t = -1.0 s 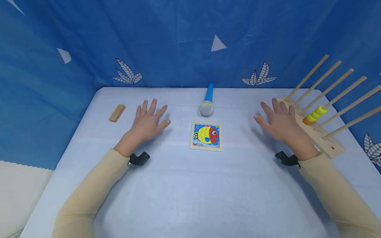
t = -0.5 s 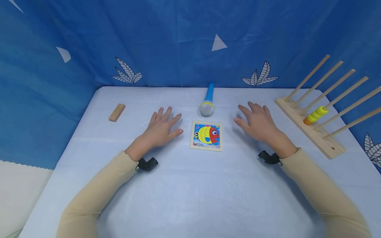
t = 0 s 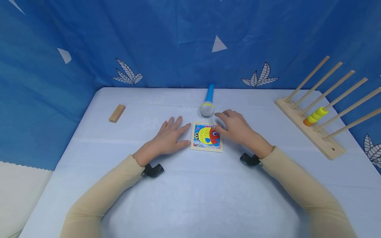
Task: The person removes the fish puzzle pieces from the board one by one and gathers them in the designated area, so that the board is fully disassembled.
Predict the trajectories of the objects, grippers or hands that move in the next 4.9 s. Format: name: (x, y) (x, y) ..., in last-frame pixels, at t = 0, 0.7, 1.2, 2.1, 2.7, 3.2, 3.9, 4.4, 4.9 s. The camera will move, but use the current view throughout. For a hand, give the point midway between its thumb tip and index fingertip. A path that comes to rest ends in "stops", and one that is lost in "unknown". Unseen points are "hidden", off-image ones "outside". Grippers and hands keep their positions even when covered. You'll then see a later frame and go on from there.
blue corner puzzle piece: (199, 128) (199, 128) (198, 128) (199, 128) (199, 128) (200, 127) (199, 126) (208, 123) (228, 122)
right hand: (215, 122) (200, 126) (197, 130) (197, 131) (198, 130) (196, 129) (195, 127) (206, 122) (226, 121)

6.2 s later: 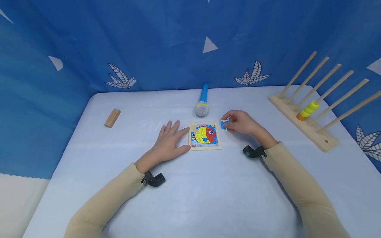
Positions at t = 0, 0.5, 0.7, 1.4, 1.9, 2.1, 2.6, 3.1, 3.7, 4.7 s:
right hand: (224, 123) (224, 123) (225, 124) (225, 123) (225, 124) (224, 123) (224, 118) (205, 117) (201, 126) (199, 129)

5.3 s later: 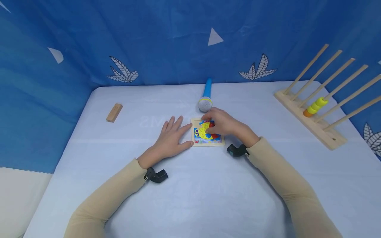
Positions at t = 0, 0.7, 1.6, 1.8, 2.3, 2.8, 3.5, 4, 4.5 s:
blue and yellow puzzle piece: (207, 124) (207, 123) (209, 120) (216, 119) (239, 117) stops
right hand: (204, 126) (204, 127) (209, 120) (218, 116) (241, 114) (240, 118) (240, 117) stops

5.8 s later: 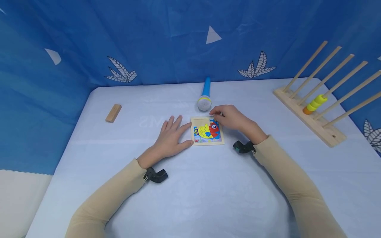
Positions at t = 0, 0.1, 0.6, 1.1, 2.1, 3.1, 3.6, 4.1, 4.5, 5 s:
blue and red corner puzzle piece: (214, 124) (214, 124) (214, 123) (214, 123) (214, 122) (236, 110) (250, 115) (250, 117) stops
right hand: (211, 117) (211, 118) (211, 123) (212, 123) (211, 124) (234, 110) (250, 113) (251, 115) stops

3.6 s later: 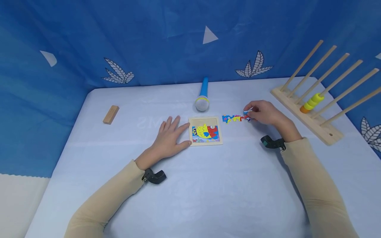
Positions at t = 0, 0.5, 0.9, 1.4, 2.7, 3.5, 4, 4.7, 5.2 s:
right hand: (247, 112) (248, 114) (248, 115) (248, 115) (248, 114) (210, 116) (194, 124) (194, 132) (194, 132)

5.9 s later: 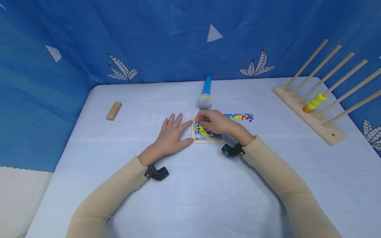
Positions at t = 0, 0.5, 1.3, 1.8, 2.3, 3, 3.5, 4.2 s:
fish tail puzzle piece: (200, 127) (207, 120) (233, 124) (231, 126) stops
right hand: (198, 123) (206, 117) (233, 121) (233, 125) stops

